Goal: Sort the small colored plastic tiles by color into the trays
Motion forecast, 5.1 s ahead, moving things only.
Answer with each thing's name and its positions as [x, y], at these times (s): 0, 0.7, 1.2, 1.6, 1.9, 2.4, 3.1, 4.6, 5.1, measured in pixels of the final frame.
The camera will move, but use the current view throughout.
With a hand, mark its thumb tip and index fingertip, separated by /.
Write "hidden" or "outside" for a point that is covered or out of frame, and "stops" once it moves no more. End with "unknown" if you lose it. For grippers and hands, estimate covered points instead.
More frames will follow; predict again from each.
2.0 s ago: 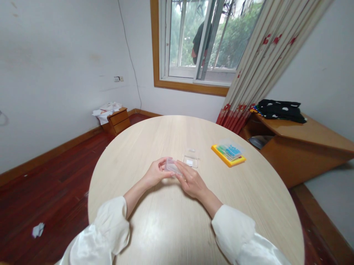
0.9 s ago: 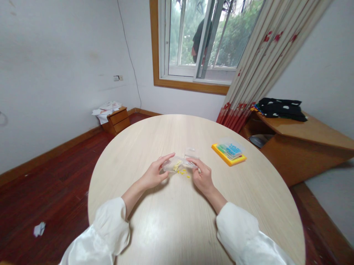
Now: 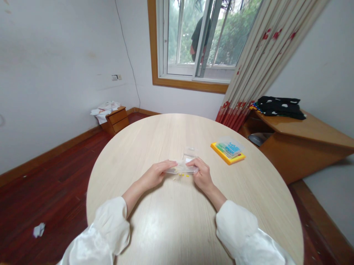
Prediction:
clear plastic box: [179, 169] [162, 154] [153, 150] stops
small clear box with white label: [189, 156] [189, 156] [191, 157] [195, 153] [189, 151] [173, 157] [137, 151] [135, 154] [135, 154]
clear plastic box: [230, 148] [230, 148] [230, 148] [230, 148] [230, 148] [230, 148] [229, 147] [174, 163] [178, 161]
bunch of blue tiles: [231, 149] [231, 149] [231, 149] [231, 149] [231, 149] [231, 149] [231, 149] [175, 165] [175, 165]
left hand: [166, 172]/[178, 165] [160, 154]/[150, 148] [151, 154]/[141, 148] [151, 155]/[150, 154] [154, 154]/[154, 148] [168, 164]/[167, 167] [136, 157]/[136, 160] [179, 169]/[176, 160] [178, 174]/[174, 150]
right hand: [193, 165]/[187, 168] [203, 156]/[203, 150] [195, 161]/[195, 163] [200, 158]/[198, 161] [195, 159]/[192, 160] [183, 166]/[179, 163] [227, 154]/[238, 147] [181, 171]/[175, 161] [190, 162]/[185, 161]

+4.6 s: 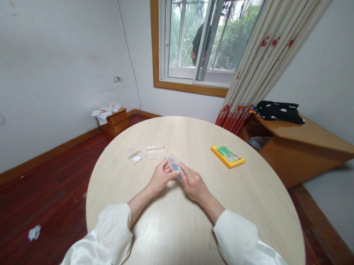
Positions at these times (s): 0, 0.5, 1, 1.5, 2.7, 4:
clear plastic box: [155, 153] [155, 153] [155, 153] [155, 153] [162, 155] [159, 153]
small clear box with white label: [136, 156] [136, 156] [136, 156] [136, 156] [143, 158] [125, 165]
clear plastic box: [175, 166] [179, 165] [182, 174] [175, 163] [182, 155] [179, 153]
bunch of blue tiles: [176, 169] [175, 169] [182, 184] stops
left hand: [180, 172]/[176, 163] [179, 177]/[175, 154] [178, 187]/[185, 167] [177, 175]/[168, 157] [162, 164]/[164, 159] [169, 164]/[170, 155]
right hand: [181, 175]/[175, 165] [190, 166]/[186, 164] [195, 166]/[191, 163] [195, 163]/[193, 157] [191, 164]/[189, 158] [188, 164]/[188, 152]

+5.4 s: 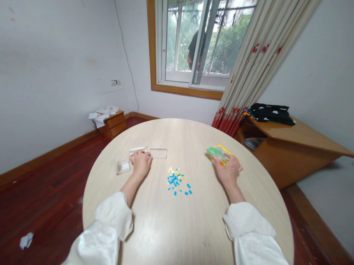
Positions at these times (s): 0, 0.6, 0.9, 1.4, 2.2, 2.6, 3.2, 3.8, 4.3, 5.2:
clear plastic box: [217, 155] [181, 162] [174, 165] [176, 170] [177, 172] [178, 167] [179, 175] [170, 161] [192, 157] [174, 149]
bunch of green tiles: [215, 152] [176, 160] [172, 165] [176, 170] [178, 175] [175, 169] [177, 179] stops
left hand: [150, 157]/[150, 156] [169, 163]/[168, 154] [177, 172]/[176, 163] [181, 176]/[181, 167] [181, 173]/[178, 167] [175, 172]/[175, 158] [175, 189]/[181, 167] [172, 167]/[161, 150] [158, 161]/[158, 153] [156, 163]/[158, 155]
right hand: [215, 156]/[224, 155] [185, 168]/[190, 162] [177, 174]/[179, 168] [183, 170]/[177, 162] [184, 170]/[177, 164] [190, 164]/[186, 163] [193, 163]/[188, 162] [184, 168]/[182, 159] [195, 161]/[195, 163] [215, 162]/[222, 156]

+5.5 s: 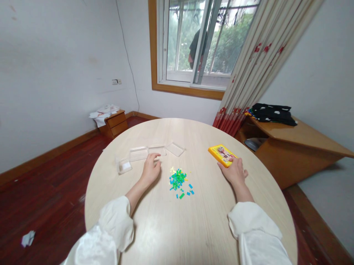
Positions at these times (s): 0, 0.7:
flat yellow box: [224, 156] [214, 151]
left hand: [157, 162]/[161, 156] [164, 160]/[164, 157]

